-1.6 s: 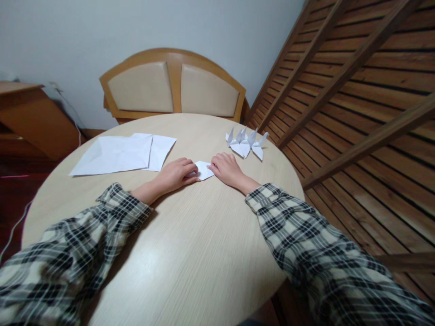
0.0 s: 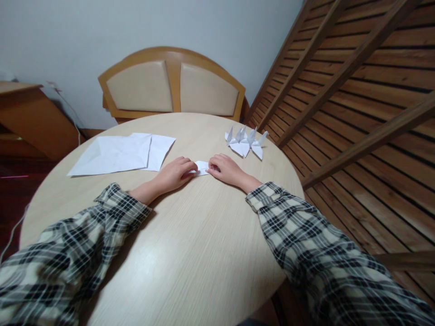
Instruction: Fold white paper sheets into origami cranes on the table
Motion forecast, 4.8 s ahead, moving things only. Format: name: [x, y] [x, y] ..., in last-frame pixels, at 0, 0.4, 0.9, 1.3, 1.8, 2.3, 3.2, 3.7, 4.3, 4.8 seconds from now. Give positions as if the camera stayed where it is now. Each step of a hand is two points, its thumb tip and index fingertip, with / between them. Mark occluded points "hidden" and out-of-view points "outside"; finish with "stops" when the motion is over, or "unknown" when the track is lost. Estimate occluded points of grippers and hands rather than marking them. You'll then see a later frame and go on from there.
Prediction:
right hand: [207, 170]/[211, 170] [208, 169]/[203, 168] [210, 167]/[206, 169] [208, 169]/[207, 175] [211, 174]/[202, 175] [208, 176]/[204, 173] [203, 175]/[207, 174] [205, 173]/[208, 173] [208, 170]/[211, 172] [210, 170]/[211, 170]

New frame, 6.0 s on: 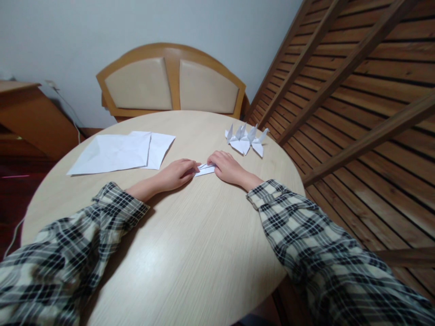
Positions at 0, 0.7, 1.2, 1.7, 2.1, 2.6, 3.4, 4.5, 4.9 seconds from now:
right hand: [217, 168]/[209, 167] [217, 167]/[208, 166] [214, 165]/[208, 162] [207, 171]/[204, 169] [204, 171]/[203, 170] [203, 171]/[204, 172] [205, 169]/[201, 170] [201, 171]/[201, 172] [200, 171]/[199, 169]

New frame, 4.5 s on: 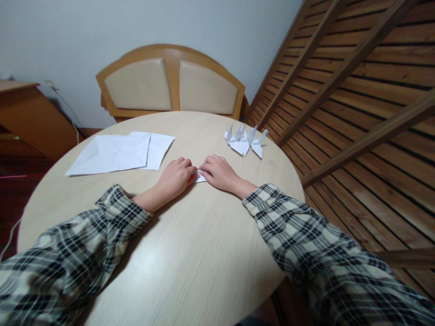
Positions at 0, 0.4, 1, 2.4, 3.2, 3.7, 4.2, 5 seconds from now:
partly folded white paper crane: [200, 176] [199, 175] [198, 175] [192, 168] [192, 169] [194, 169] stops
left hand: [196, 174]/[194, 174] [197, 174]/[194, 171] [199, 175]/[194, 174] [197, 165]/[199, 170] [197, 166]/[202, 171] [198, 164]/[202, 169] [203, 166]/[200, 171] [201, 166]/[198, 171]
right hand: [201, 172]/[201, 173] [200, 173]/[199, 170] [200, 172]/[201, 173] [204, 170]/[194, 167] [203, 170]/[195, 169] [204, 169]/[194, 168] [203, 172]/[197, 169] [206, 167]/[203, 168]

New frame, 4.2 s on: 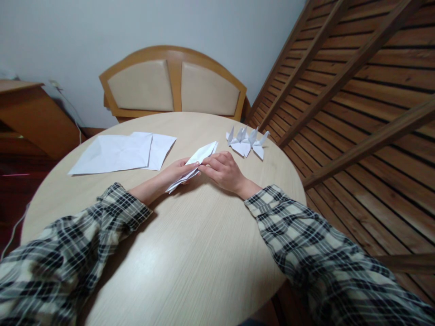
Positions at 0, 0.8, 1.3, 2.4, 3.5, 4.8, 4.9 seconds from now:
partly folded white paper crane: [194, 166] [196, 166] [196, 167] [204, 171] [211, 167] [201, 160] [201, 160]
left hand: [204, 165]/[201, 171] [202, 165]/[199, 171] [198, 161]/[197, 169] [202, 168]/[199, 176] [206, 174]/[197, 184] [206, 155]/[207, 158] [206, 155]/[207, 158]
right hand: [203, 171]/[197, 169] [206, 166]/[203, 167] [209, 163]/[206, 164] [205, 155]/[207, 168] [215, 147]/[218, 160] [208, 157]/[210, 157] [208, 157]/[209, 158]

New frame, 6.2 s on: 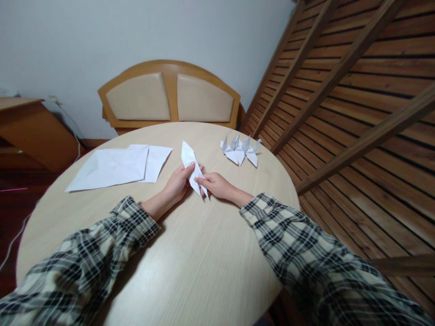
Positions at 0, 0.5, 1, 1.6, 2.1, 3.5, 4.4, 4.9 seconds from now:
left hand: [197, 164]/[200, 169] [190, 162]/[188, 162] [183, 156]/[182, 167] [190, 160]/[190, 170] [197, 166]/[197, 169] [202, 172]/[203, 167] [202, 173]/[204, 171] [200, 171]/[202, 171]
right hand: [192, 179]/[200, 192] [194, 185]/[201, 191] [190, 196]/[197, 194] [198, 172]/[200, 173] [199, 174]/[200, 174] [203, 168]/[200, 161] [200, 171]/[197, 165] [202, 171]/[199, 167]

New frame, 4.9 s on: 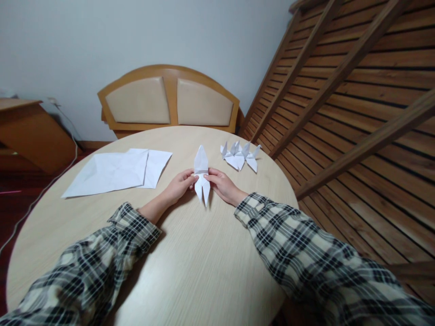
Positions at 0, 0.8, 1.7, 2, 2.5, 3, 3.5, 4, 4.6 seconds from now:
left hand: [201, 178]/[203, 177] [198, 177]/[198, 174] [200, 178]/[196, 176] [200, 177]/[195, 172] [200, 176]/[194, 169] [202, 178]/[201, 182] [201, 177]/[201, 181] [200, 174]/[197, 185] [198, 173]/[197, 179]
right hand: [203, 177]/[200, 173] [207, 179]/[201, 171] [206, 179]/[201, 177] [208, 168]/[207, 168] [203, 170]/[203, 179] [201, 175]/[203, 184] [201, 174]/[203, 182] [203, 173]/[205, 181] [202, 170]/[203, 178]

